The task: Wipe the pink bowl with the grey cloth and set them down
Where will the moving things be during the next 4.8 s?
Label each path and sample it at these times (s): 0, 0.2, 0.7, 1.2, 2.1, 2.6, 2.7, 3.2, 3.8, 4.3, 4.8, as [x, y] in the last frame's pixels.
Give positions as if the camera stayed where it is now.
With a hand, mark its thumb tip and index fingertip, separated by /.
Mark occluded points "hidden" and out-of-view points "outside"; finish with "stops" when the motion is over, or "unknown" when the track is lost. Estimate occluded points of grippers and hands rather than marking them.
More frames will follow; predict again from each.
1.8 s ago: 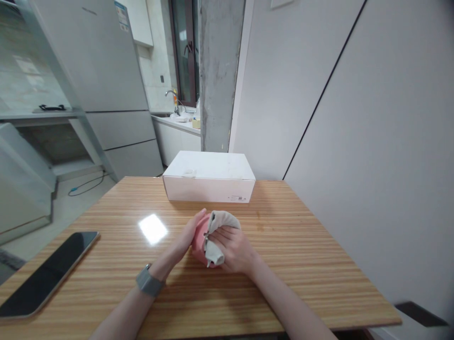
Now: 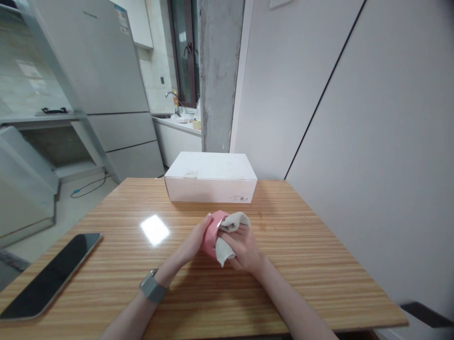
pink bowl: [212, 234] [217, 233] [224, 226] [213, 234] [208, 241] [225, 223] [222, 228] [220, 230] [211, 238] [219, 219] [223, 230]
grey cloth: [229, 235] [235, 232] [241, 224] [228, 241] [224, 251] [242, 220] [239, 229] [236, 234] [226, 251] [238, 216] [250, 204]
left hand: [213, 212]/[224, 218] [215, 217]/[225, 225] [222, 229]/[230, 218] [213, 215]/[225, 220] [211, 213]/[221, 223] [221, 225]/[224, 216] [215, 219]/[220, 221] [219, 220]/[227, 224] [213, 216]/[223, 224] [214, 214]/[222, 211] [209, 211]/[225, 218]
right hand: [220, 255]/[212, 240] [228, 245]/[219, 236] [237, 233]/[231, 238] [220, 259]/[213, 237] [219, 263]/[209, 245] [238, 229]/[227, 229] [231, 238]/[221, 230] [229, 244]/[221, 234] [219, 262]/[211, 245] [237, 219]/[229, 218] [254, 206]/[249, 199]

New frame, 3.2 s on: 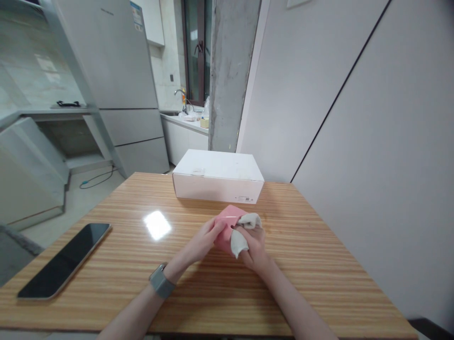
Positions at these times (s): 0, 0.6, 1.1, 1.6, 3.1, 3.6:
pink bowl: [226, 229] [217, 236] [226, 218] [229, 229] [228, 219] [230, 235]
grey cloth: [243, 234] [232, 250] [245, 216] [257, 205] [245, 201] [242, 206]
left hand: [226, 219]/[234, 223] [220, 214]/[230, 223] [221, 213]/[228, 210] [216, 210]/[231, 217] [221, 211]/[227, 202] [218, 213]/[233, 220]
right hand: [236, 244]/[228, 233] [225, 260]/[217, 243] [244, 220]/[236, 218] [261, 207]/[256, 200] [248, 210]/[241, 205] [250, 208]/[241, 205]

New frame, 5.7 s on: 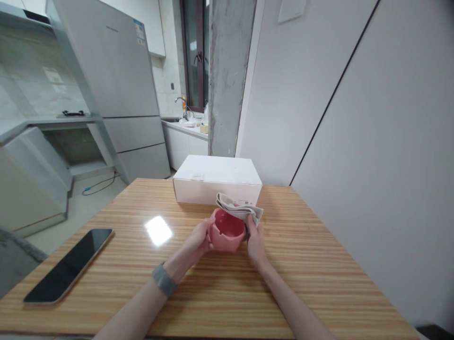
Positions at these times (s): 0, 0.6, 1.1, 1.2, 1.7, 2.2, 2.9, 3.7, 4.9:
pink bowl: [226, 230] [230, 231] [221, 218] [220, 216] [229, 227] [208, 216] [226, 221] [229, 224] [216, 215]
grey cloth: [240, 208] [242, 210] [241, 214] [239, 215] [244, 209] [225, 213] [239, 243] [241, 240] [241, 222]
left hand: [217, 218]/[224, 218] [218, 217]/[226, 215] [214, 211]/[221, 205] [215, 214]/[220, 206] [220, 221]/[226, 220] [206, 212]/[216, 203] [229, 243]/[212, 202] [236, 244]/[216, 205] [225, 225]/[207, 204]
right hand: [248, 213]/[240, 207] [247, 215]/[240, 205] [245, 214]/[240, 205] [243, 216]/[239, 205] [251, 212]/[243, 205] [233, 229]/[228, 210] [236, 215]/[225, 214] [241, 212]/[230, 209] [244, 216]/[237, 212]

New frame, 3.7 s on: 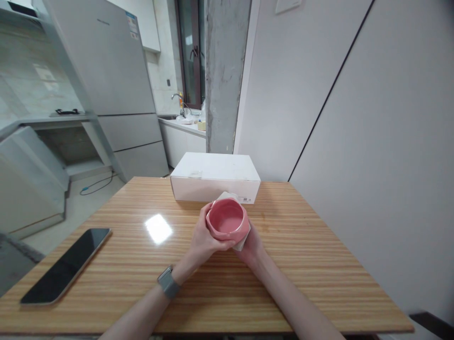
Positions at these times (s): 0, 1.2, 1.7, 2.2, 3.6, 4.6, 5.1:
pink bowl: [228, 221] [214, 212] [221, 214] [276, 220] [295, 221] stops
grey cloth: [240, 236] [240, 218] [308, 279] [318, 281] [335, 280] stops
left hand: [235, 241]/[214, 203] [224, 221]/[205, 201] [227, 223]/[212, 206] [286, 238]/[267, 205] [234, 241]/[231, 249] [222, 251]/[221, 255] [222, 250]/[221, 254]
right hand: [239, 209]/[228, 206] [243, 213]/[236, 209] [312, 254]/[298, 252] [333, 269]/[325, 240] [246, 248]/[243, 253] [225, 251]/[225, 257] [226, 250]/[225, 257]

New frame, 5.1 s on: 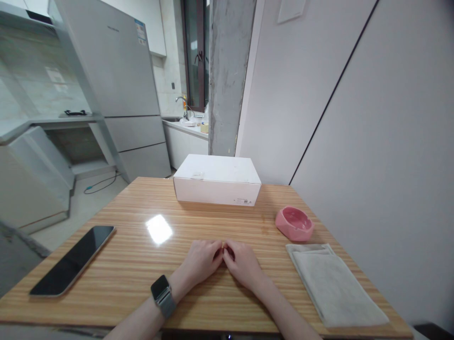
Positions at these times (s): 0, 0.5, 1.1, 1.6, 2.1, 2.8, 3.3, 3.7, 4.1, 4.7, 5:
pink bowl: [294, 224] [294, 224] [294, 224] [294, 224] [294, 224] [271, 219] [173, 208] [172, 210] stops
grey cloth: [333, 284] [333, 284] [333, 284] [333, 284] [333, 284] [333, 284] [333, 284] [332, 283] [259, 276] [131, 280] [125, 284]
left hand: [222, 251]/[221, 255] [222, 251]/[221, 256] [222, 251]/[221, 255] [222, 251]/[221, 255] [250, 229]/[246, 228] [283, 233]/[265, 198] [178, 217]/[173, 191] [180, 213]/[173, 193] [235, 265]/[236, 245] [112, 270]/[122, 262] [156, 256]/[161, 245]
right hand: [226, 251]/[225, 257] [226, 251]/[224, 257] [226, 251]/[224, 257] [227, 252]/[224, 257] [233, 263]/[232, 269] [269, 291]/[272, 312] [290, 298]/[291, 293] [316, 305]/[313, 293] [241, 291]/[235, 285] [270, 293]/[264, 285] [266, 270]/[262, 269]

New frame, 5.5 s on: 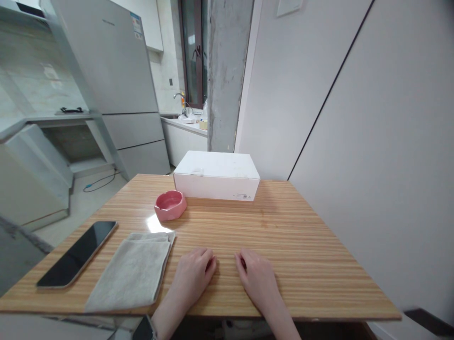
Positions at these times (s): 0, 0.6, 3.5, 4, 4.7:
pink bowl: [170, 206] [170, 206] hidden [219, 206] [223, 210]

